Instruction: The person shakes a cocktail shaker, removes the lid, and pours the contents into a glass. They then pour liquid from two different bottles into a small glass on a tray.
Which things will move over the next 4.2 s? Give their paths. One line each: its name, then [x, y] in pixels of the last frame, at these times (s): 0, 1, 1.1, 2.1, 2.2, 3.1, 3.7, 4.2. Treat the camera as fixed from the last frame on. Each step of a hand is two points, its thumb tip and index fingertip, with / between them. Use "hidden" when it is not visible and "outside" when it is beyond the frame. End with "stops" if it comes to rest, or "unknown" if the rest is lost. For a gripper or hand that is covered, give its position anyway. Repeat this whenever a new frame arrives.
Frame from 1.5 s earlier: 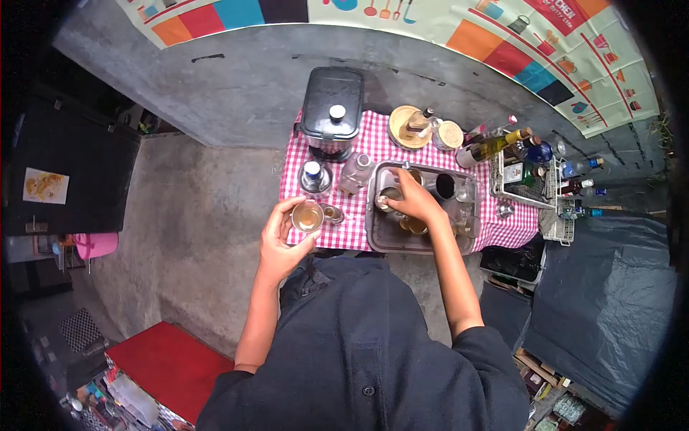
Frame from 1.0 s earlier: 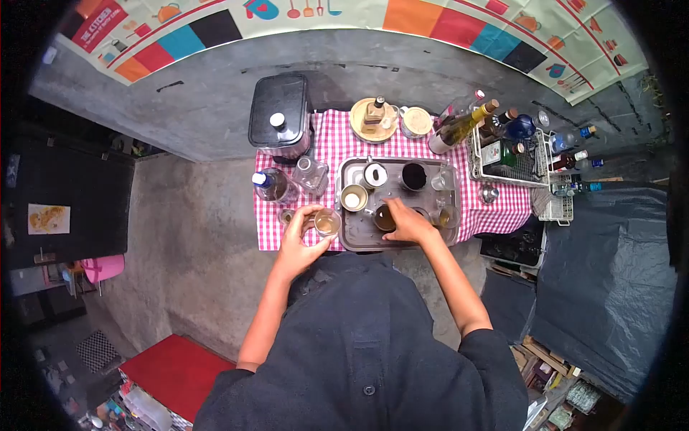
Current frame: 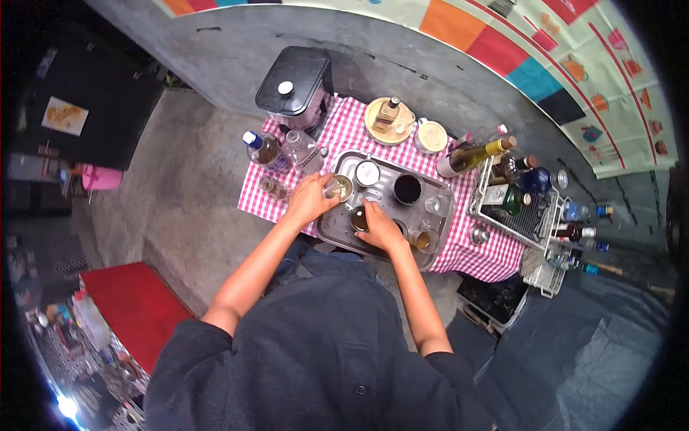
clear shot glass: [335, 189] [239, 193] [235, 190] [205, 174] [205, 172] [268, 170] [304, 189] [286, 196]
square glass bottle labelled DRUM: [305, 152] [305, 152] [305, 152] [310, 153] [312, 151] [376, 180] [384, 203] [368, 210]
left hand: [336, 197]/[327, 173] [244, 208]/[240, 178] [239, 204]/[235, 175] [209, 185]/[209, 160] [210, 184]/[209, 159] [271, 188]/[275, 150] [303, 208]/[308, 166] [290, 221]/[293, 174]
right hand: [358, 235]/[363, 200] [308, 185]/[329, 141] [306, 179]/[325, 137] [301, 163]/[321, 147] [304, 162]/[324, 147] [396, 175]/[392, 130] [406, 239]/[415, 180] [403, 246]/[399, 184]

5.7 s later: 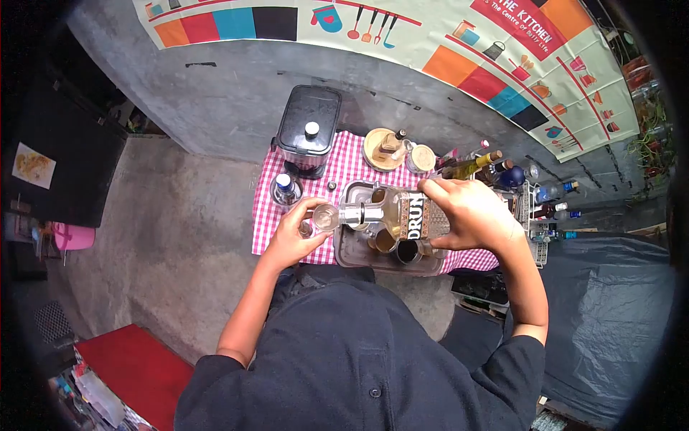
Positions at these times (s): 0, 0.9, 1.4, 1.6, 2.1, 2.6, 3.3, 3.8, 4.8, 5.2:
clear shot glass: [325, 218] [321, 216] [291, 213] [270, 215] [235, 217] [256, 220] [341, 230] [351, 227] [351, 241] [311, 249]
square glass bottle labelled DRUM: [404, 214] [397, 214] [378, 186] [366, 176] [328, 180] [330, 190] stops
left hand: [330, 233]/[327, 204] [326, 236]/[322, 199] [300, 233]/[292, 193] [278, 236]/[269, 198] [244, 236]/[234, 201] [263, 240]/[255, 202] [344, 246]/[342, 215] [360, 237]/[352, 216] [360, 255]/[343, 218] [324, 259]/[306, 236]
right hand: [438, 239]/[433, 196] [429, 239]/[420, 190] [375, 216]/[381, 158] [356, 193]/[370, 151] [324, 192]/[336, 165] [326, 203]/[340, 178] [379, 244]/[385, 210] [387, 258]/[388, 222] [400, 246]/[408, 217] [356, 261]/[355, 231]

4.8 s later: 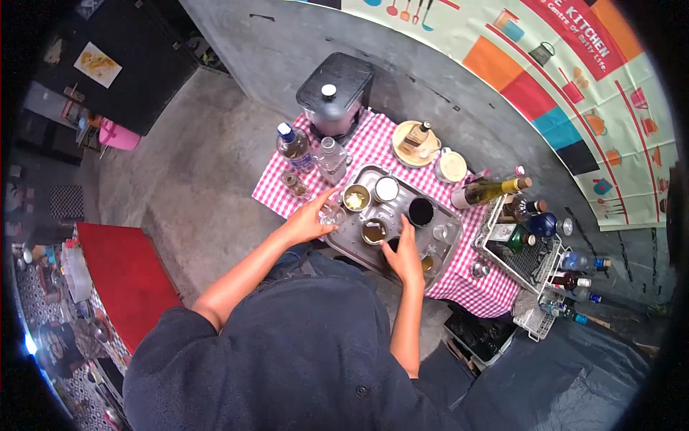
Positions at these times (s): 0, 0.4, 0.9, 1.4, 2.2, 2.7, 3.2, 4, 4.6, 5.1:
clear shot glass: [332, 213] [287, 203] [256, 172] [253, 166] [273, 175] [328, 208] [372, 236] [404, 261] [416, 264] [416, 260]
small flat glass liquor bottle: [295, 184] [295, 184] [294, 184] [297, 187] [331, 202] [439, 242] [447, 241] [471, 271] [480, 273] [480, 269]
left hand: [334, 230]/[333, 188] [295, 217]/[288, 189] [257, 180]/[247, 162] [257, 174]/[251, 153] [274, 185]/[269, 157] [326, 226]/[324, 181] [366, 259]/[376, 203] [393, 284]/[419, 221] [405, 285]/[433, 225] [403, 285]/[434, 223]
right hand: [383, 242]/[405, 215] [330, 236]/[343, 207] [294, 203]/[304, 179] [294, 197]/[304, 181] [323, 217]/[350, 190] [410, 242]/[444, 210] [440, 250]/[455, 218] [473, 271]/[484, 243] [485, 275]/[495, 245] [487, 272]/[495, 242]

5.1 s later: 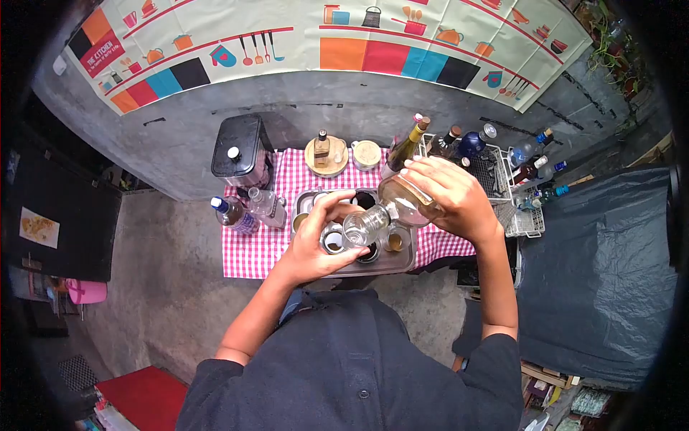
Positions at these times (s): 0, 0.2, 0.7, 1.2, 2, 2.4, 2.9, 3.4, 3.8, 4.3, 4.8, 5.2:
clear shot glass: [358, 228] [359, 228] [360, 227] [359, 226] [361, 223] [361, 221] [350, 222] [254, 246] [201, 245] [176, 238] [187, 234] [246, 241]
small flat glass liquor bottle: [407, 199] [408, 198] [408, 197] [408, 194] [409, 192] [410, 190] [395, 201] [311, 255] [271, 250] [258, 244] [251, 243] [251, 243]
right hand: [423, 201]/[407, 174] [422, 200]/[405, 171] [424, 199]/[407, 168] [424, 197]/[405, 166] [424, 195]/[408, 166] [425, 193]/[409, 164] [404, 213]/[395, 180] [317, 268]/[318, 248] [272, 262]/[276, 244] [259, 253]/[262, 238] [274, 265]/[284, 239] [344, 247]/[359, 212]

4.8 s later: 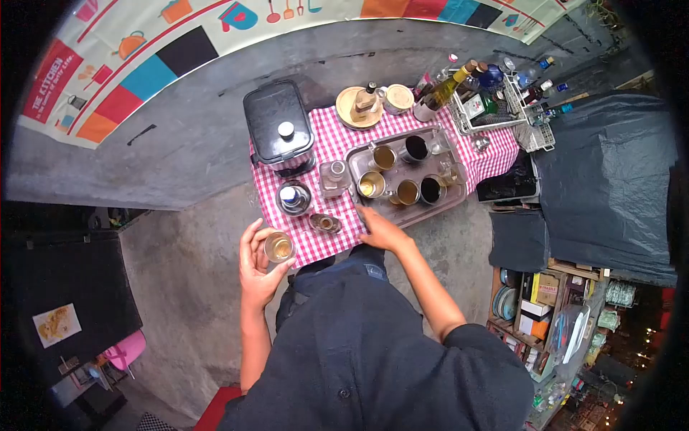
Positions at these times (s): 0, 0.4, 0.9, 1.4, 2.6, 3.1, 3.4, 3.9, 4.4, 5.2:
clear shot glass: [279, 248] [356, 225] [374, 204] [371, 194] [313, 247] [285, 246] [271, 249] [278, 248] [304, 235] [418, 194]
small flat glass liquor bottle: [324, 224] [324, 224] [324, 224] [324, 224] [324, 224] [325, 224] [326, 222] [327, 222] [367, 213] [459, 160]
left hand: [293, 262]/[259, 219] [368, 242]/[350, 207] [382, 208]/[366, 195] [375, 184]/[368, 193] [324, 255]/[306, 237] [295, 257]/[281, 237] [281, 260]/[270, 237] [287, 262]/[279, 239] [313, 250]/[304, 223] [428, 214]/[417, 180]
right hand: [359, 236]/[358, 206] [424, 196]/[427, 158] [430, 193]/[422, 161] [432, 192]/[422, 161] [365, 239]/[349, 209] [332, 242]/[325, 204] [330, 240]/[329, 208] [325, 234]/[326, 217] [361, 235]/[366, 217] [453, 169]/[455, 140]

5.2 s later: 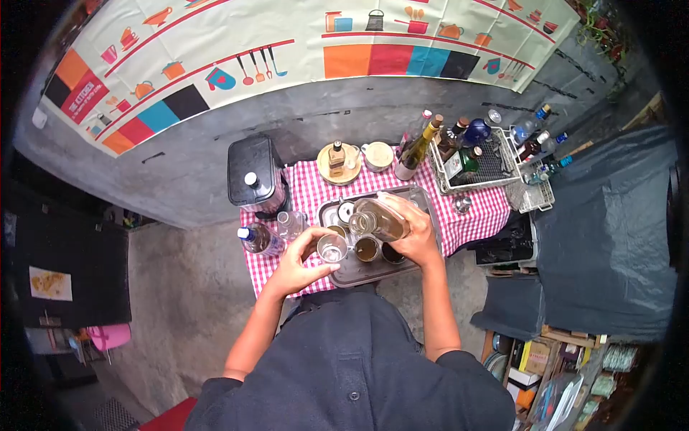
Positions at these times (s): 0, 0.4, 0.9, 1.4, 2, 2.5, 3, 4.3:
clear shot glass: [332, 249] [353, 245] [349, 246] [306, 244] [257, 247] [253, 246] [264, 248] [270, 248]
small flat glass liquor bottle: [381, 220] [394, 214] [390, 207] [343, 199] [287, 201] [280, 200] [295, 202] [300, 201]
left hand: [338, 269]/[334, 236] [361, 268]/[352, 231] [357, 268]/[350, 231] [313, 268]/[303, 229] [266, 271]/[257, 229] [261, 267]/[251, 228] [273, 270]/[262, 229] [278, 269]/[267, 231]
right hand: [383, 228]/[381, 199] [405, 217]/[398, 193] [412, 205]/[396, 183] [370, 195]/[347, 175] [323, 191]/[286, 175] [317, 188]/[278, 173] [332, 189]/[292, 175] [333, 189]/[296, 173]

